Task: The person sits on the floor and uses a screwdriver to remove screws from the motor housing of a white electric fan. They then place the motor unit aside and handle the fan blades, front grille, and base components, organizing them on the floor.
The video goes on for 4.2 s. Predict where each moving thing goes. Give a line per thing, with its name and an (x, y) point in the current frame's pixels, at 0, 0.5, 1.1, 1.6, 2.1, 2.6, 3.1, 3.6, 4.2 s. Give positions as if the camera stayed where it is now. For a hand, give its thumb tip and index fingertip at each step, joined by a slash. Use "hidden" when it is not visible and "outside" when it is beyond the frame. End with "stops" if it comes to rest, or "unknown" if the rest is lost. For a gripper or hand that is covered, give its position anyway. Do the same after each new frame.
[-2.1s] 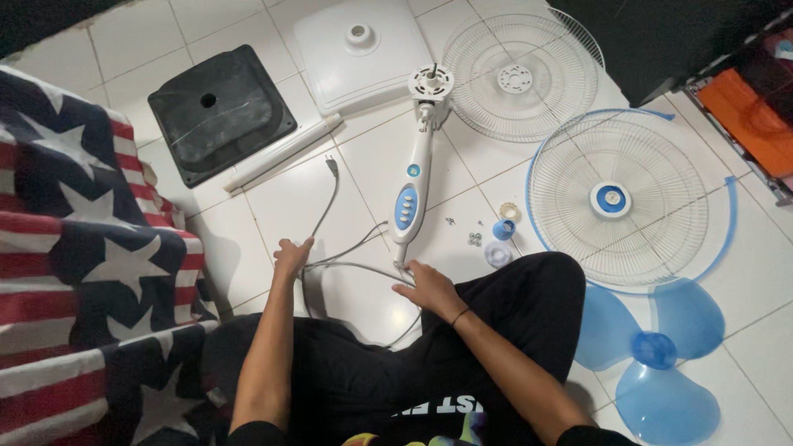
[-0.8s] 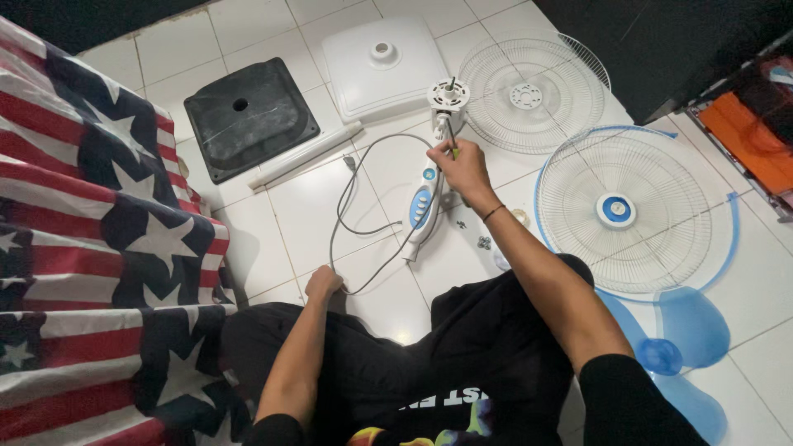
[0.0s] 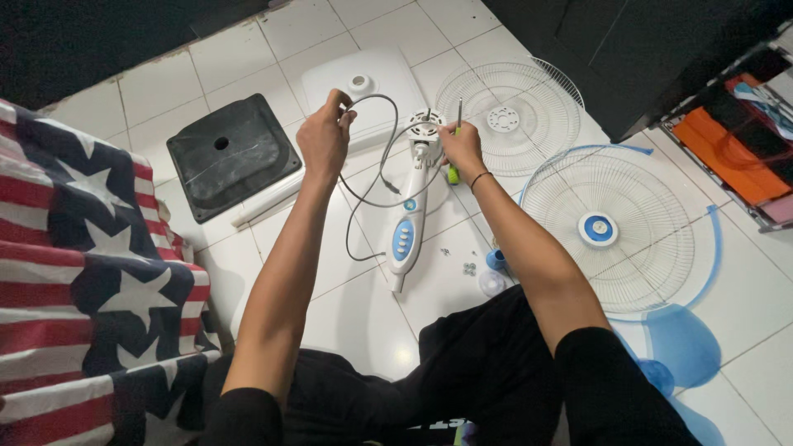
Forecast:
gray power cord: (392, 124) (355, 183) (355, 183) (374, 176) (359, 163) (347, 144) (373, 163) (363, 172) (368, 183)
green-handled screwdriver: (456, 146) (473, 194) (480, 205) (479, 217) (441, 126) (422, 93) (456, 143) (497, 183) (440, 251)
left hand: (354, 112)/(345, 105) (412, 178)/(412, 133) (431, 206)/(451, 172) (398, 158)/(389, 146) (347, 116)/(341, 108) (344, 102)/(326, 88) (382, 195)/(352, 165) (337, 241)/(314, 238) (343, 272)/(335, 267)
right hand: (438, 130)/(441, 135) (466, 177)/(465, 173) (474, 185)/(470, 181) (464, 202)/(461, 201) (424, 131)/(433, 96) (403, 91)/(406, 101) (447, 141)/(454, 148) (458, 169)/(470, 150) (432, 254)/(433, 230)

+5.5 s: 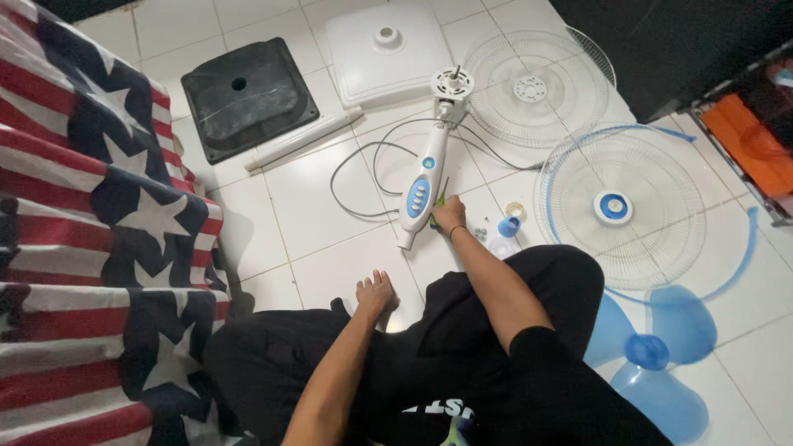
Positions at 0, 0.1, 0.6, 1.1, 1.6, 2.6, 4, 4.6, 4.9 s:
blue three-blade fan propeller: (647, 352) (647, 352) (639, 336) (629, 340) (741, 338) (572, 120) (531, 81) stops
left hand: (399, 298)/(382, 270) (398, 297)/(384, 276) (465, 236)/(465, 229) (617, 285)/(622, 279) (613, 283)/(597, 258) (509, 186)/(502, 179) (395, 192)/(404, 190) (360, 223)/(370, 218) (321, 245)/(343, 231)
right hand: (430, 208)/(445, 203) (438, 204)/(454, 192) (682, 383)/(700, 394) (677, 428)/(672, 418) outside (547, 215)/(550, 204) (527, 147)/(525, 139) (618, 212)/(620, 205) (702, 283)/(674, 256)

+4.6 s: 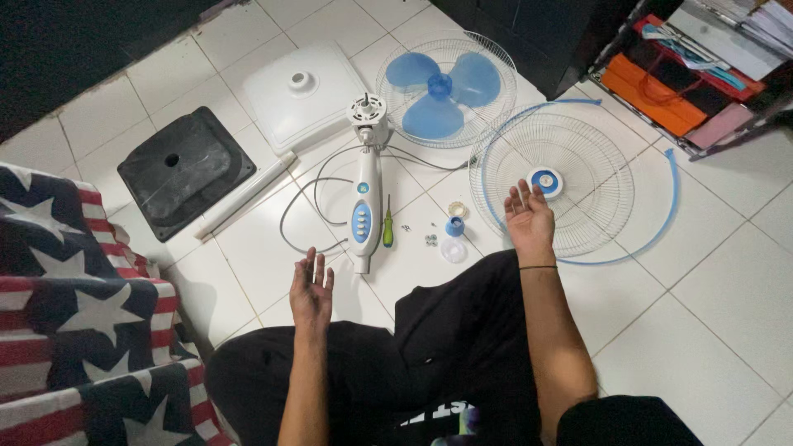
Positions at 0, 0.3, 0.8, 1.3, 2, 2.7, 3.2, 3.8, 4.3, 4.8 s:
green-handled screwdriver: (388, 225) (388, 225) (388, 225) (388, 225) (380, 227) (387, 254) (404, 264) (416, 276) (421, 316) (421, 316)
white fan motor unit with control column: (365, 181) (365, 181) (365, 181) (365, 181) (356, 185) (361, 165) (366, 161) (369, 170) stops
left hand: (296, 265)/(306, 257) (258, 297)/(280, 277) (275, 293)/(301, 268) (346, 269)/(334, 267) (365, 268)/(352, 270) (381, 239)/(369, 243) (386, 233)/(379, 247) (363, 256)/(365, 259) (281, 261)/(314, 233) (185, 321)/(212, 270)
right hand: (534, 192)/(533, 185) (613, 239)/(589, 220) (647, 267)/(601, 226) (451, 234)/(449, 235) (380, 244)/(385, 248) (392, 277)/(400, 279) (406, 286)/(413, 289) (416, 292)/(427, 292) (467, 249)/(450, 232) (595, 283)/(546, 241)

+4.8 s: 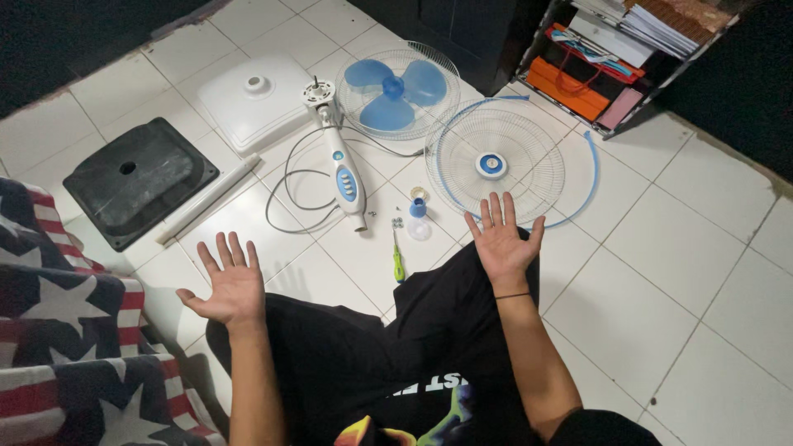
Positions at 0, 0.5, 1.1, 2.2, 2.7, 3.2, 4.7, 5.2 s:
green-handled screwdriver: (398, 259) (398, 259) (398, 259) hidden (405, 256) (361, 203) hidden (386, 193)
left hand: (175, 289)/(199, 240) (241, 245)/(259, 252) (357, 188)/(402, 176) (311, 272)/(304, 275) (300, 278)/(290, 263) (269, 276)/(264, 264) (211, 206)/(205, 207) (203, 182)/(169, 174)
right hand: (547, 216)/(505, 191) (575, 220)/(520, 179) (370, 244)/(357, 199) (388, 255)/(408, 236) (399, 256)/(412, 250) (360, 213)/(365, 204) (351, 157)/(358, 136) (201, 170)/(193, 144)

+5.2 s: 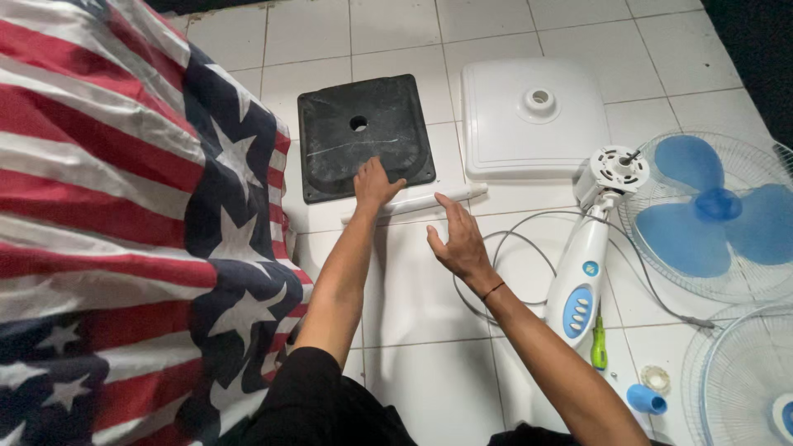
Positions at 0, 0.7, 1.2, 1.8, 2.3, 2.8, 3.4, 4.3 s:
black square base weight: (364, 136) (365, 134) (364, 141) (362, 132) (395, 86) (441, 192) (429, 264) (401, 292)
left hand: (404, 184)/(377, 156) (399, 165)/(359, 122) (395, 167)/(359, 141) (398, 162)/(360, 136) (434, 130)/(387, 95) (480, 254)/(430, 202) (454, 317)/(410, 263) (431, 341)/(391, 292)
right hand: (431, 229)/(440, 194) (445, 266)/(457, 234) (468, 304)/(480, 271) (483, 312)/(497, 281) (511, 298)/(531, 269) (555, 299)/(529, 278) (524, 353)/(512, 340) (492, 334)/(506, 306)

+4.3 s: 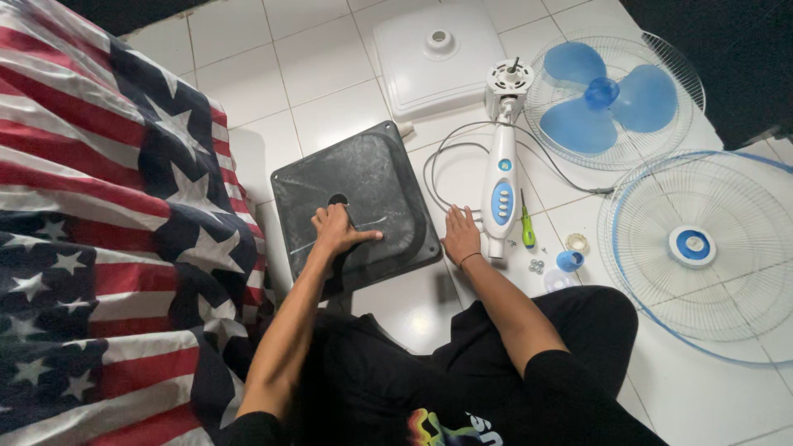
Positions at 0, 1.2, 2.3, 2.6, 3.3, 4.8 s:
black square base weight: (354, 213) (383, 237) (392, 239) stops
white square base cover: (439, 57) (439, 57) (439, 57) (439, 57) (439, 57) (400, 34)
left hand: (380, 240)/(343, 211) (416, 263)/(379, 236) (410, 271)/(362, 220) (420, 240)/(376, 197) (420, 228)/(398, 173) (428, 235)/(402, 176)
right hand: (443, 240)/(450, 215) (461, 232)/(452, 212) (437, 268)/(430, 235) (452, 239)/(446, 205) (450, 87)/(456, 78) (404, 31)/(407, 17)

